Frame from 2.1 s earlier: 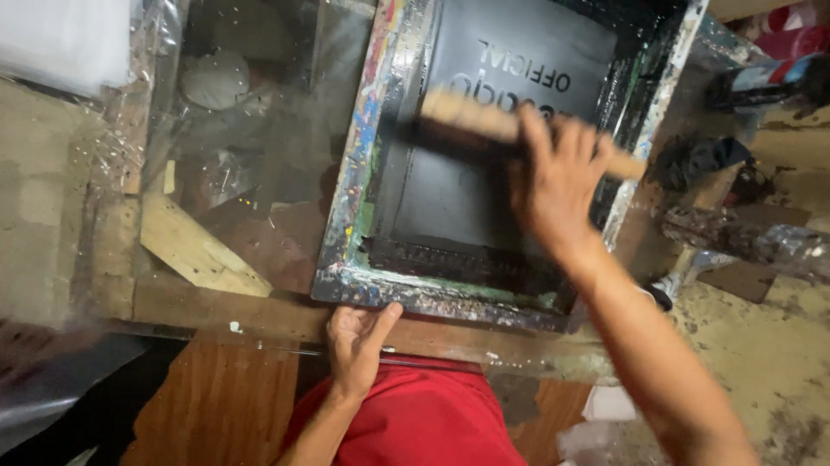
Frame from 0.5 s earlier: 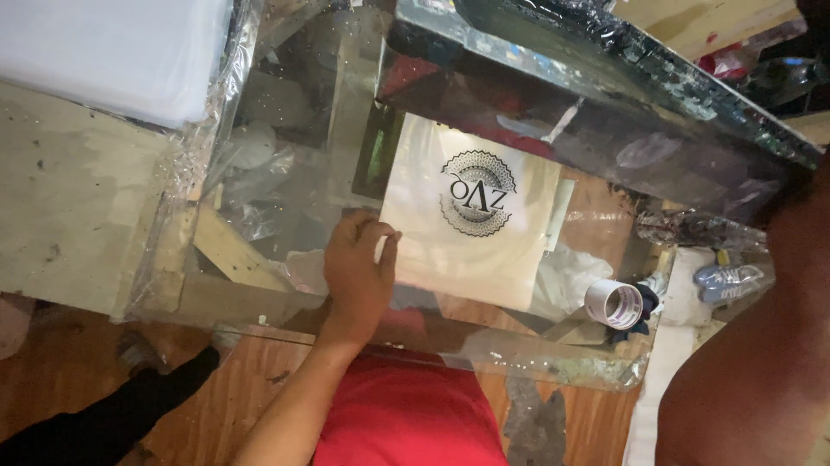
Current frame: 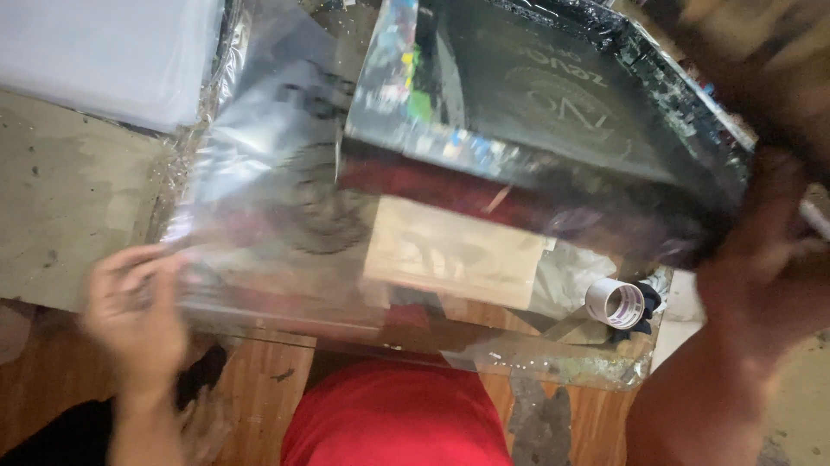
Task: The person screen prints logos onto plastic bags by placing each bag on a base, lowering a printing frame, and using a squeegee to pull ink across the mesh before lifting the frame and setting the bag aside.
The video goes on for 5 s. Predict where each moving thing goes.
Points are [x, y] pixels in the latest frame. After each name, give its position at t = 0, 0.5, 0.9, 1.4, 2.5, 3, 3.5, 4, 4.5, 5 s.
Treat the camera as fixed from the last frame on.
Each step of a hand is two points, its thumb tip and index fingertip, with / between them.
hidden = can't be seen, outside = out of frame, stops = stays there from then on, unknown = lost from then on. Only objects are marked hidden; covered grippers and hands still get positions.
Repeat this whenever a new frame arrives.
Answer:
wooden squeegee: [765, 65] [528, 263] [505, 166] [492, 215] [511, 90] [747, 81] [766, 63] [788, 41] [577, 255] [543, 62]
paint-stained screen printing frame: [558, 116] [498, 148] [485, 142] [480, 149] [482, 142] [557, 93] [560, 96] [564, 98] [519, 137] [485, 153]
clear plastic bag: [292, 181] [197, 242] [92, 372] hidden hidden hidden hidden hidden hidden hidden
clear plastic bag: [454, 246] [454, 246] [454, 246] [454, 246] [454, 246] [454, 246] [470, 199] [283, 183] [172, 197] [102, 329]
left hand: [177, 260]/[156, 255] [407, 352]/[377, 324] [398, 330]/[368, 323] [389, 299]/[368, 300] [394, 305]/[379, 305] [423, 279]/[396, 222] [374, 245]/[372, 246] [173, 243]/[152, 241] [286, 305]/[241, 291] [398, 319]/[365, 322]
right hand: [778, 148]/[762, 155] [544, 282]/[547, 250] [508, 171]/[499, 139] [492, 226]/[485, 187] [509, 124]/[516, 76] [741, 155]/outside unknown

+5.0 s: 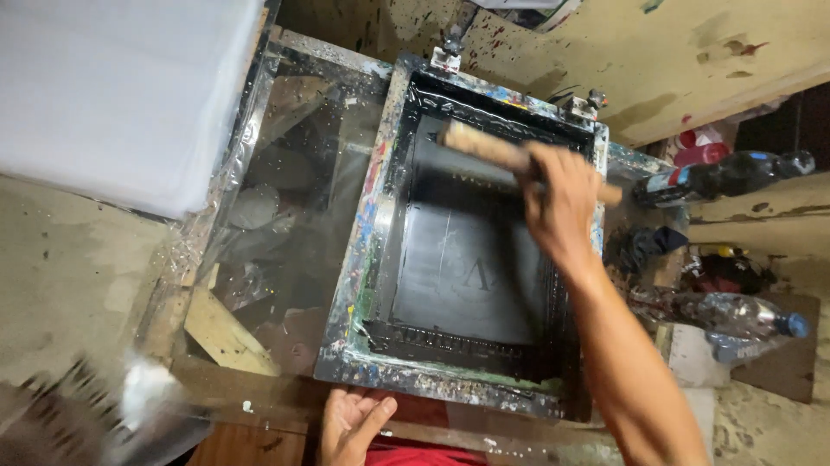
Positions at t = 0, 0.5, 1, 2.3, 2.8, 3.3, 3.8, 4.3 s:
wooden squeegee: [525, 163] [497, 200] [483, 329] [637, 340] [623, 344] [608, 348] [595, 352] [491, 337]
paint-stained screen printing frame: [477, 233] [477, 232] [474, 237] [496, 241] [498, 242] [501, 243] [503, 243] [477, 235]
clear plastic bag: [447, 344] [447, 344] [447, 344] [447, 344] [455, 284] [325, 257] [195, 269] [74, 419]
left hand: [389, 403]/[356, 405] [388, 399]/[361, 408] [381, 381]/[357, 391] [422, 431]/[405, 365] [366, 304]/[392, 306] [251, 321]/[214, 295] [173, 399]/[109, 384] [379, 385]/[373, 387]
right hand: [525, 179]/[525, 158] [492, 212]/[489, 194] [470, 347]/[469, 306] [639, 372]/[713, 347] unknown

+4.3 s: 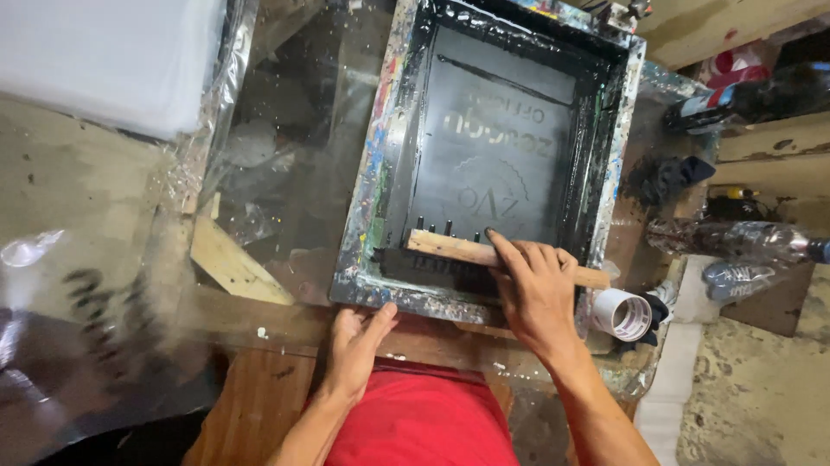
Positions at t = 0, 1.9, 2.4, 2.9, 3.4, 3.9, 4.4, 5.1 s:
wooden squeegee: [506, 260] hidden hidden outside [697, 221] [559, 188] [527, 88] [498, 238]
paint-stained screen printing frame: [493, 155] [609, 85] [604, 80] [596, 101] [559, 166] [497, 158] [488, 163] [489, 160]
clear plastic bag: hidden [476, 209] [476, 207] [470, 213] [254, 212] [201, 316] hidden hidden
left hand: [390, 309]/[384, 312] [399, 269]/[362, 228] [395, 251]/[388, 243] [369, 254]/[366, 248] [148, 312]/[87, 298] [404, 334]/[375, 331] [403, 328]/[381, 322] [394, 302]/[377, 308]
right hand: [496, 270]/[495, 234] [827, 110]/outside outside outside [731, 280]/[794, 256] [565, 201]/[566, 172] [518, 106]/[513, 69] [484, 257]/[484, 217]

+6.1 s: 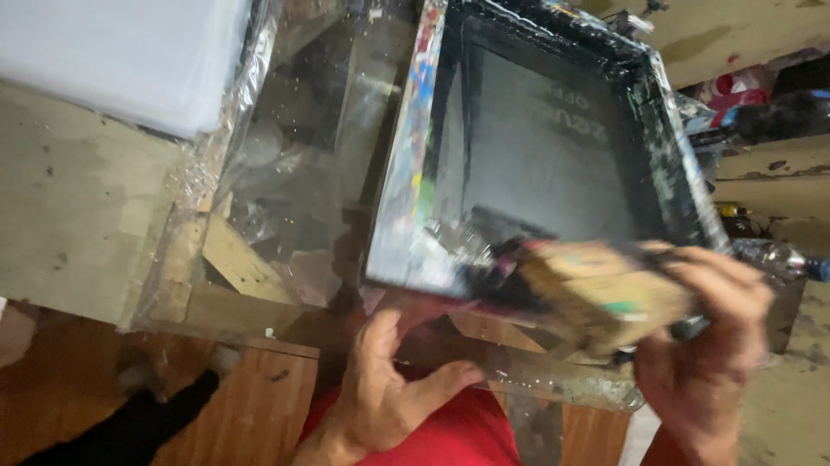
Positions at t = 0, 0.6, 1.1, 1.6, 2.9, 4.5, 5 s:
wooden squeegee: [616, 291] [759, 197] outside outside hidden hidden hidden
paint-stained screen printing frame: [538, 155] [609, 89] [623, 89] [666, 127] [504, 159] hidden [579, 85]
clear plastic bag: hidden [496, 215] [499, 222] [449, 234] hidden hidden hidden
clear plastic bag: hidden hidden hidden [602, 290] hidden [501, 212] [513, 214]
left hand: [472, 367]/[455, 308] [402, 266]/[386, 239] [424, 271]/[409, 255] [325, 289]/[318, 266] [403, 311]/[380, 314] [405, 263]/[387, 236] [432, 273]/[425, 264]
right hand: [660, 309]/[679, 274] [799, 167]/outside outside outside [497, 252]/[501, 220] unknown

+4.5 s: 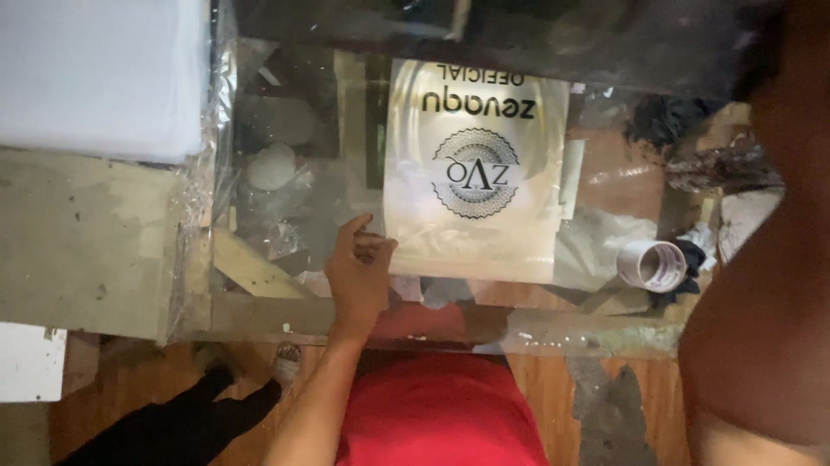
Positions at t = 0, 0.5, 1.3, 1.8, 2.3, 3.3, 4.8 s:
wooden squeegee: hidden hidden [548, 155] [495, 230] [495, 151] outside [502, 12]
paint-stained screen printing frame: hidden [496, 16] [495, 83] [480, 131] [479, 130] [508, 49] [472, 121]
clear plastic bag: [475, 172] [478, 170] [245, 238] [126, 407] hidden hidden hidden
left hand: [392, 242]/[370, 220] [412, 245]/[406, 238] [270, 324]/[209, 309] [408, 296]/[381, 307] [413, 294]/[396, 298] [416, 265]/[378, 214] [414, 308]/[387, 313]

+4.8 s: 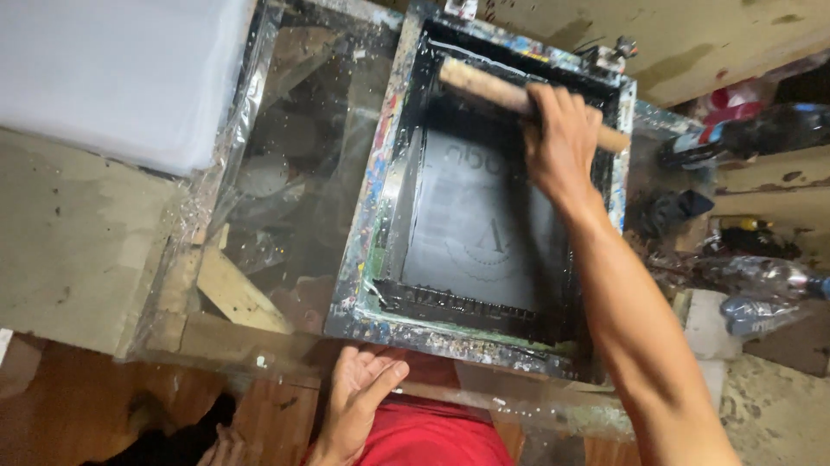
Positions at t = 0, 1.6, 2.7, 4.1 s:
wooden squeegee: [532, 106] [535, 216] hidden [539, 319]
paint-stained screen printing frame: [486, 194] [490, 203] [610, 123] [498, 194]
clear plastic bag: hidden hidden [491, 250] [116, 411]
left hand: [400, 367]/[371, 367] [404, 376]/[366, 382] [405, 306]/[400, 304] [396, 371]/[373, 366]
right hand: [523, 127]/[528, 102] [547, 230]/[546, 199] [829, 162]/outside [547, 341]/[548, 302]

